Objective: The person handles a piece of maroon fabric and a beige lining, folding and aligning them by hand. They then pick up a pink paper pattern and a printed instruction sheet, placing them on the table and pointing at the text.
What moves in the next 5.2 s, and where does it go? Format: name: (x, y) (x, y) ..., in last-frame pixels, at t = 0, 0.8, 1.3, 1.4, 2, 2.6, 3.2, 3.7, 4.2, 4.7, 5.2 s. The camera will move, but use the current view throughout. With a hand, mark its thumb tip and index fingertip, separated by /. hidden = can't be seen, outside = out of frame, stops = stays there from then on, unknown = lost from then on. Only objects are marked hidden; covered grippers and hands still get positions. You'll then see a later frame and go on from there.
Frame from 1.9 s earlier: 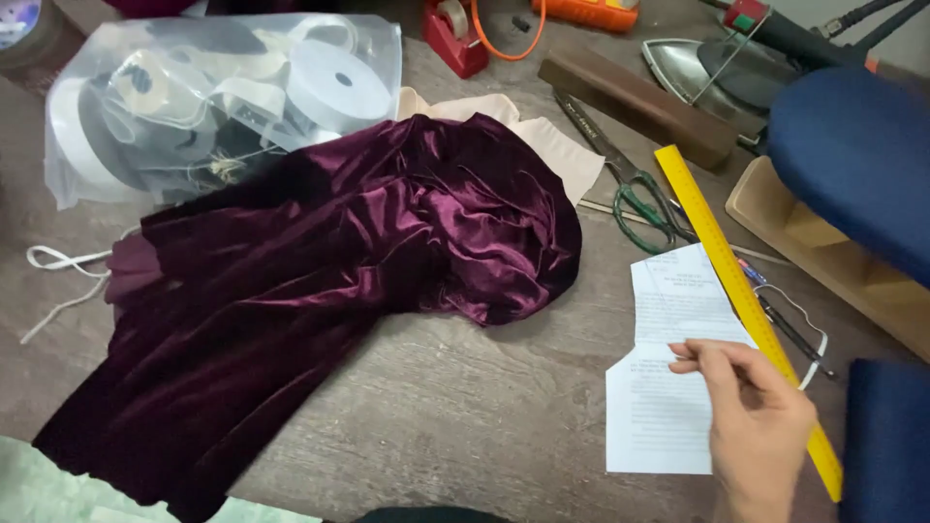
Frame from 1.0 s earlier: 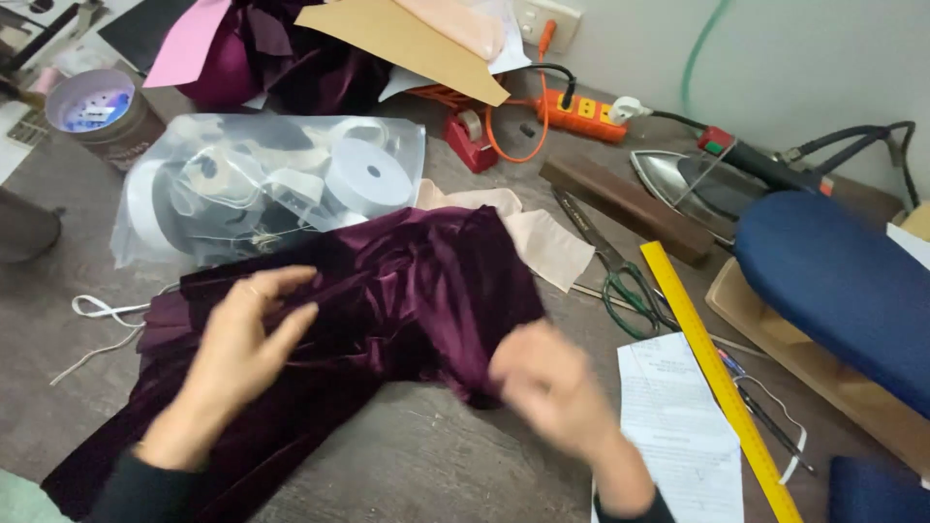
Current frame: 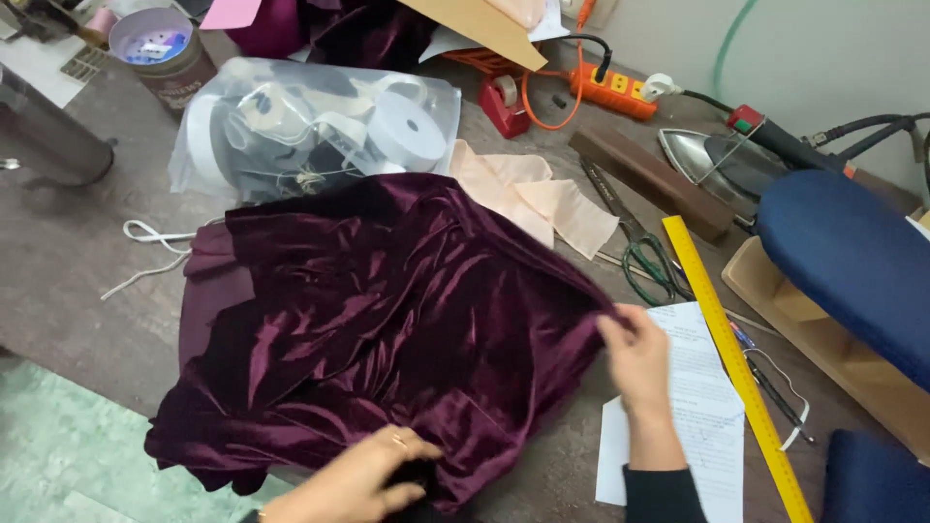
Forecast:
maroon velvet garment: (371, 334) (379, 353) (433, 350) (453, 368) (425, 369) (444, 356) (437, 354) (438, 351) (435, 358) (445, 358) (464, 370)
left hand: (421, 488)/(441, 454) (383, 293)/(374, 304) (462, 370)/(464, 374) (421, 357)/(425, 351) (468, 366)/(441, 342) (345, 223)/(389, 218) (350, 231)/(399, 223) (380, 241)/(391, 220) (434, 310)/(425, 293) (407, 242)/(408, 243) (476, 259)/(486, 262)
right hand: (599, 322)/(600, 312) (562, 374)/(541, 357) (691, 358)/(681, 350) (747, 360)/(732, 344) (587, 364)/(616, 345) (554, 376)/(554, 384) (565, 327)/(553, 346) (578, 331)/(579, 346) (632, 333)/(631, 328) (571, 352)/(569, 337) (671, 351)/(672, 340)

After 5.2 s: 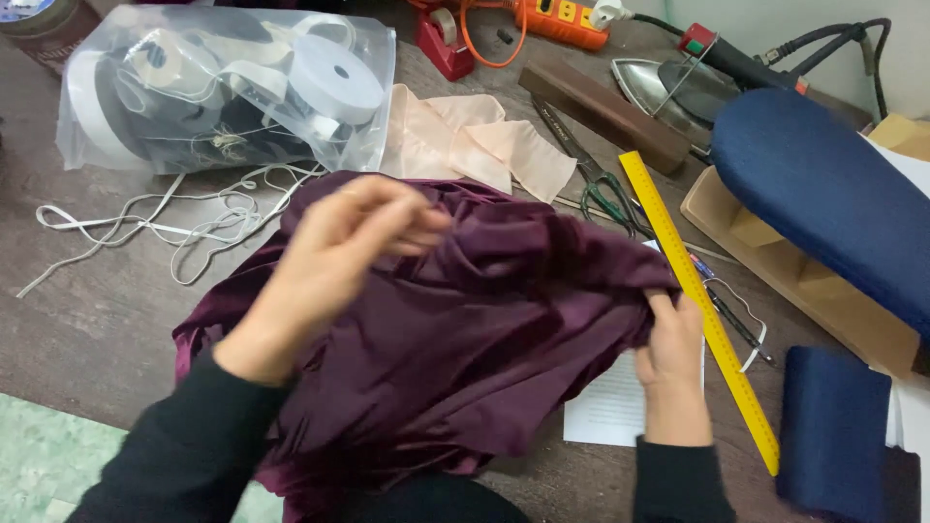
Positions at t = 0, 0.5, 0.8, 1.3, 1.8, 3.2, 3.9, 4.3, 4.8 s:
maroon velvet garment: (421, 331) (408, 330) (414, 330) (409, 329) (399, 336) (342, 256) (360, 294) (366, 303) (365, 301)
left hand: (410, 210)/(424, 212) (340, 235)/(343, 222) (377, 173)/(378, 183) (375, 255)/(368, 250) (256, 356)/(237, 337) (142, 160)/(113, 92) (404, 334)/(399, 305) (228, 319)/(221, 313) (362, 279)/(339, 219)
right hand: (632, 289)/(633, 278) (525, 297)/(548, 253) (549, 281)/(540, 263) (617, 288)/(619, 275) (452, 303)/(434, 288) (635, 264)/(630, 281) (487, 332)/(489, 319) (639, 298)/(631, 288) (473, 298)/(465, 298)

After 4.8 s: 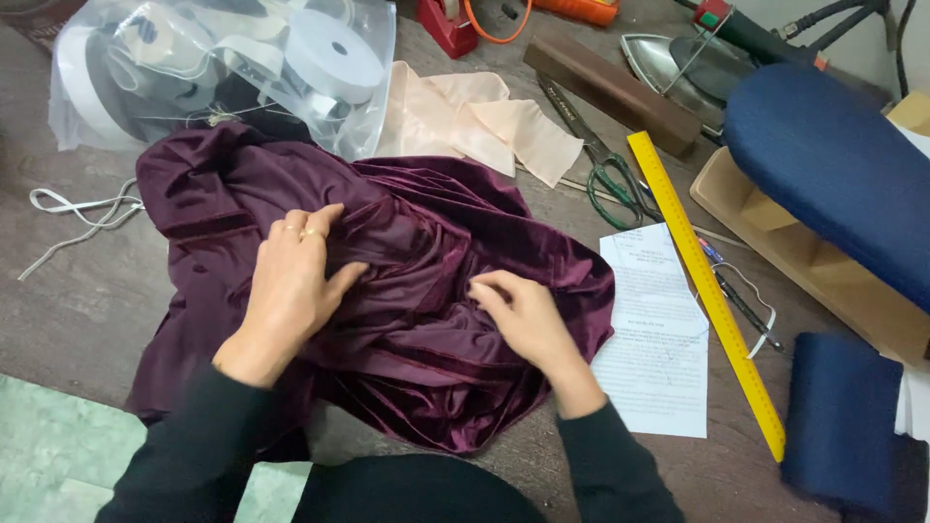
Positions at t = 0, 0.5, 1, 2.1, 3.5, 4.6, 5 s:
maroon velvet garment: (363, 291) (350, 272) (376, 294) (359, 302) (321, 316) (382, 291) (380, 292)
beige satin lining strip: hidden hidden hidden (387, 244) (259, 214) (574, 307) (573, 309)
left hand: (360, 268)/(336, 206) (170, 139)/(184, 117) (215, 211)/(155, 177) (285, 372)/(287, 376) (119, 334)/(98, 287) (471, 322)/(477, 314) (476, 373)/(475, 321)
right hand: (473, 288)/(466, 288) (522, 211)/(527, 228) (520, 274)/(505, 283) (451, 283)/(446, 269) (408, 194)/(369, 187) (561, 347)/(551, 334) (519, 366)/(519, 347)

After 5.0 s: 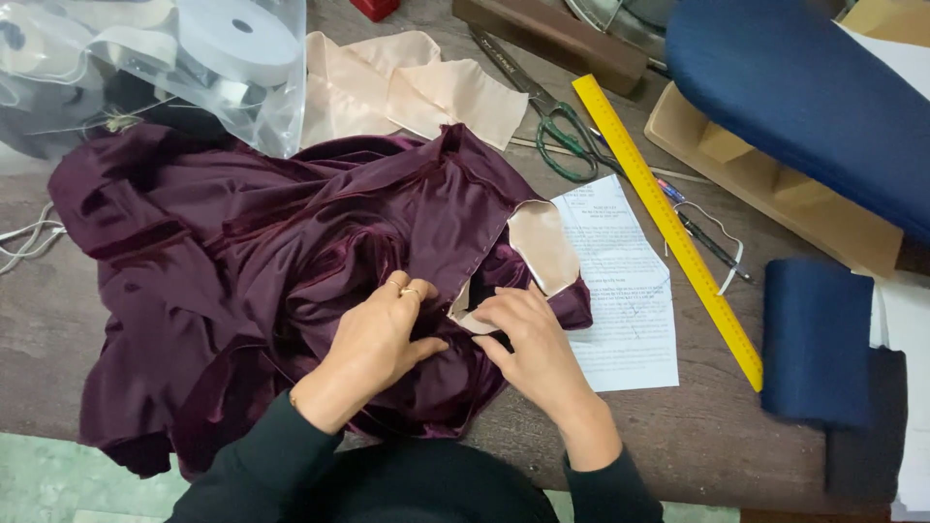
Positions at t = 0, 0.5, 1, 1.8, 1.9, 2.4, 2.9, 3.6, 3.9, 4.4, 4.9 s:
maroon velvet garment: (320, 283) (309, 282) (307, 287) (304, 280) (301, 283) (302, 286) (288, 280) stops
beige satin lining strip: (526, 272) (508, 279) (503, 295) (479, 346) (473, 359) (469, 372) (460, 372) stops
left hand: (435, 352)/(428, 299) (453, 341)/(449, 330) (450, 353)/(452, 338) (380, 319)/(394, 279) (436, 314)/(439, 261) (408, 325)/(467, 320) (464, 339)/(470, 354) (457, 324)/(464, 344) (452, 327)/(461, 344) (450, 326)/(456, 350) (442, 332)/(451, 342)
right hand: (478, 339)/(475, 319) (470, 348)/(469, 339) (493, 361)/(473, 343) (522, 279)/(525, 277) (510, 301)/(512, 298) (537, 319)/(521, 323) (510, 311)/(493, 314) (477, 330)/(472, 324) (476, 327)/(474, 326) (516, 312)/(515, 321) (559, 294)/(558, 295)

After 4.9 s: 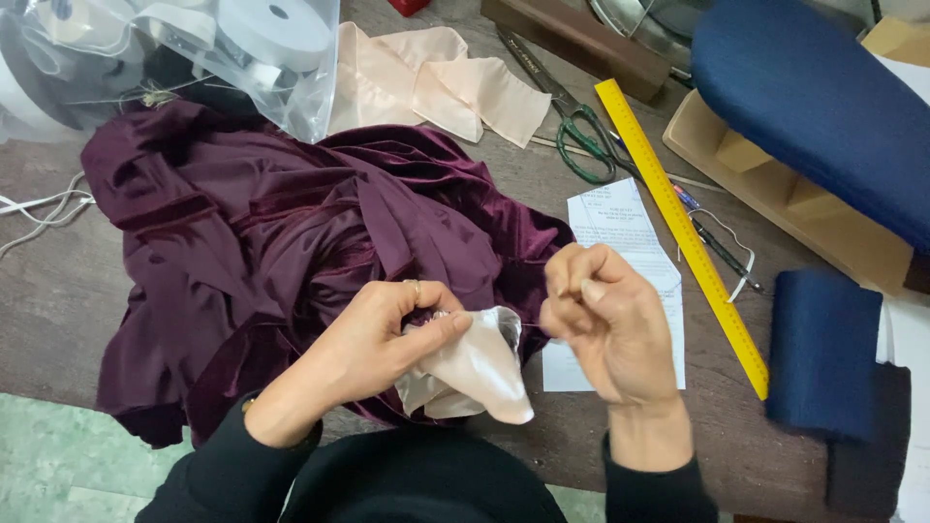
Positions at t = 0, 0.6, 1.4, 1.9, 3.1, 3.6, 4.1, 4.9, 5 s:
maroon velvet garment: (320, 261) (323, 268) (322, 270) (318, 273) (317, 271) (301, 281) (307, 275) (298, 268) (298, 268)
beige satin lining strip: (472, 363) (472, 319) (512, 316) (455, 275) (458, 277) (414, 276) (441, 275) (414, 345) (411, 344)
left hand: (463, 321)/(470, 331) (444, 279)/(422, 218) (403, 312)/(419, 298) (297, 290)/(312, 268) (364, 342)/(335, 390) (368, 302)/(374, 301) (418, 278)/(400, 267) (425, 301)/(435, 293) (424, 296)/(433, 288)
right hand: (580, 289)/(578, 291) (537, 287)/(560, 318) (618, 248)/(658, 290) (876, 308)/(887, 327) (532, 280)/(534, 267) (418, 281)/(426, 273) (458, 289)/(473, 301) (470, 293)/(465, 286) (459, 296)/(450, 290)

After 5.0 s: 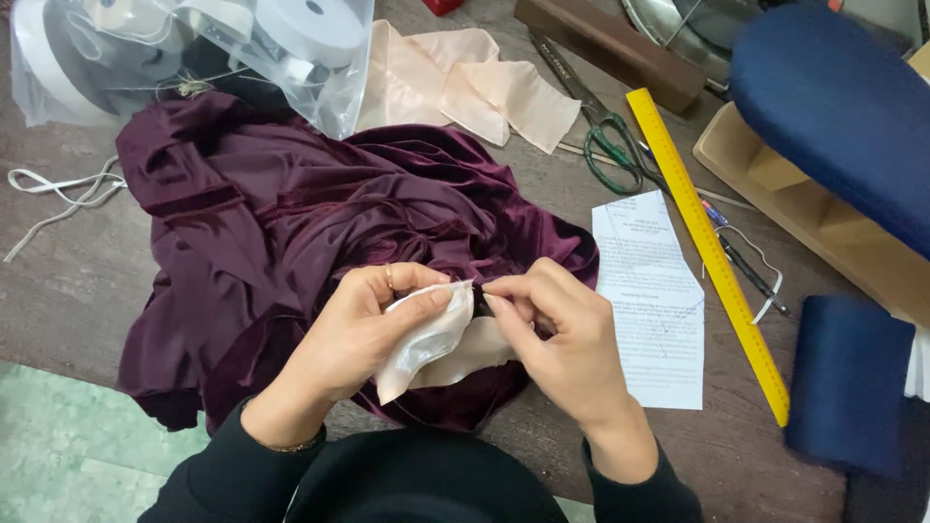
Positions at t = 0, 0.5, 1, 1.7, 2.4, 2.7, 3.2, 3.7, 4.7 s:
beige satin lining strip: (439, 343) (436, 345) (437, 352) (440, 353) (451, 354) (454, 350) (447, 352) (447, 353) (459, 340)
left hand: (454, 295)/(462, 288) (458, 302)/(467, 300) (457, 305)/(465, 313) (465, 309)/(464, 318) (467, 308)/(466, 323) (454, 299)/(451, 319) (465, 303)/(463, 318) (465, 306)/(455, 327) (440, 307)/(442, 311)
right hand: (489, 298)/(482, 291) (480, 294)/(471, 290) (487, 297)/(477, 293) (487, 312)/(476, 309) (505, 304)/(491, 310) (519, 301)/(508, 300) (479, 314)/(473, 309) (495, 306)/(485, 315) (624, 251)/(621, 256)

